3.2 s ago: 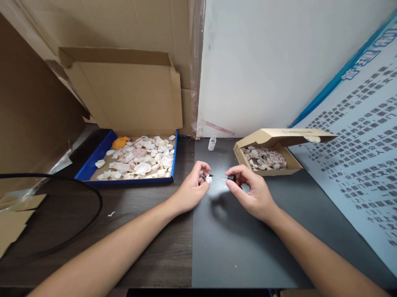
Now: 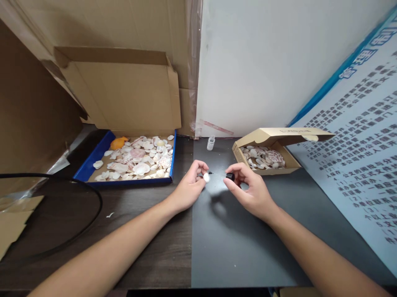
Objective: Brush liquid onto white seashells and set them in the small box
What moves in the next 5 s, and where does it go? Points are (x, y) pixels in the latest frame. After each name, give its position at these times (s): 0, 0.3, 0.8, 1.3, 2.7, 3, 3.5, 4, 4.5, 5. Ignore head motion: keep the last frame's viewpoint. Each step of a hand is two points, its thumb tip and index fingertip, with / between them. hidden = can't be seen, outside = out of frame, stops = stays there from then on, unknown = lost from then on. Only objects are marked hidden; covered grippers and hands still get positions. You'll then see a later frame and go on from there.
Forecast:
black cap with applicator brush: (229, 176) (228, 176) (226, 178) (230, 175) (228, 174) (228, 176) (229, 179) (227, 182) (228, 182) (225, 183)
right hand: (224, 181)/(225, 176) (223, 180)/(225, 176) (223, 183)/(222, 178) (226, 179)/(225, 175) (225, 179)/(225, 174) (224, 180)/(225, 176) (224, 182)/(227, 181) (222, 186)/(225, 184) (222, 186)/(226, 185) (220, 187)/(222, 183)

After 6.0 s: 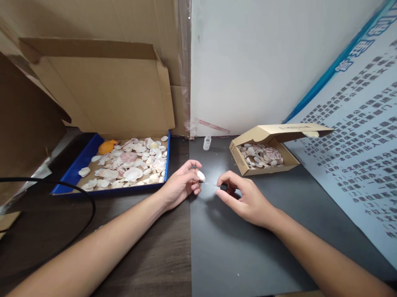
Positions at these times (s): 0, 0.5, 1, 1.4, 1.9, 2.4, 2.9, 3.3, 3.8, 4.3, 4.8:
black cap with applicator brush: (223, 187) (227, 183) (223, 185) (225, 184) (226, 181) (228, 178) (224, 185) (228, 178) (227, 179) (225, 183) (227, 178)
left hand: (202, 180)/(200, 167) (202, 181)/(200, 167) (201, 180)/(200, 168) (201, 180)/(200, 169) (202, 184)/(202, 171) (203, 183)/(203, 171) (208, 183)/(206, 175) (209, 182)/(207, 175) (203, 182)/(202, 169) stops
right hand: (217, 192)/(219, 189) (221, 187)/(224, 187) (219, 188)/(220, 187) (219, 187)/(221, 187) (220, 185)/(220, 184) (222, 182)/(222, 182) (220, 187)/(220, 187) (222, 183)/(223, 183) (221, 183)/(222, 184) (220, 185)/(220, 185) (223, 182)/(221, 183)

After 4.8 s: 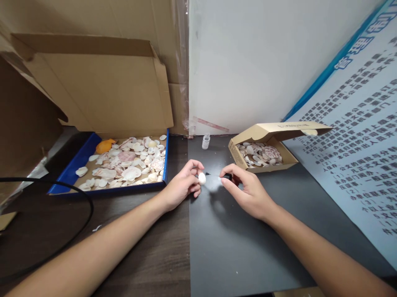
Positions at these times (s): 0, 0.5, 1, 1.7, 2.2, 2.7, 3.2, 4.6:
left hand: (202, 182)/(201, 170) (202, 182)/(201, 171) (205, 182)/(202, 172) (206, 182)/(205, 175) (206, 182)/(205, 175) (208, 182)/(207, 176) (206, 181)/(203, 174) (202, 183)/(201, 170)

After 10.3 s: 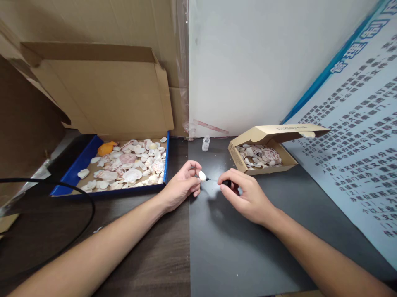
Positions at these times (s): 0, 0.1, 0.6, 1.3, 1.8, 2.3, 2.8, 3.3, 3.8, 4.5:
small white seashell: (202, 176) (202, 176) (202, 176) (203, 179) (205, 180) (206, 183) (206, 184) (206, 185) (204, 178) (201, 177)
left hand: (204, 181)/(199, 170) (204, 182)/(199, 168) (204, 182)/(199, 169) (206, 182)/(201, 172) (207, 183)/(203, 174) (208, 187)/(205, 177) (207, 188)/(205, 177) (209, 190)/(206, 178) (204, 183)/(201, 170) (202, 182)/(200, 170)

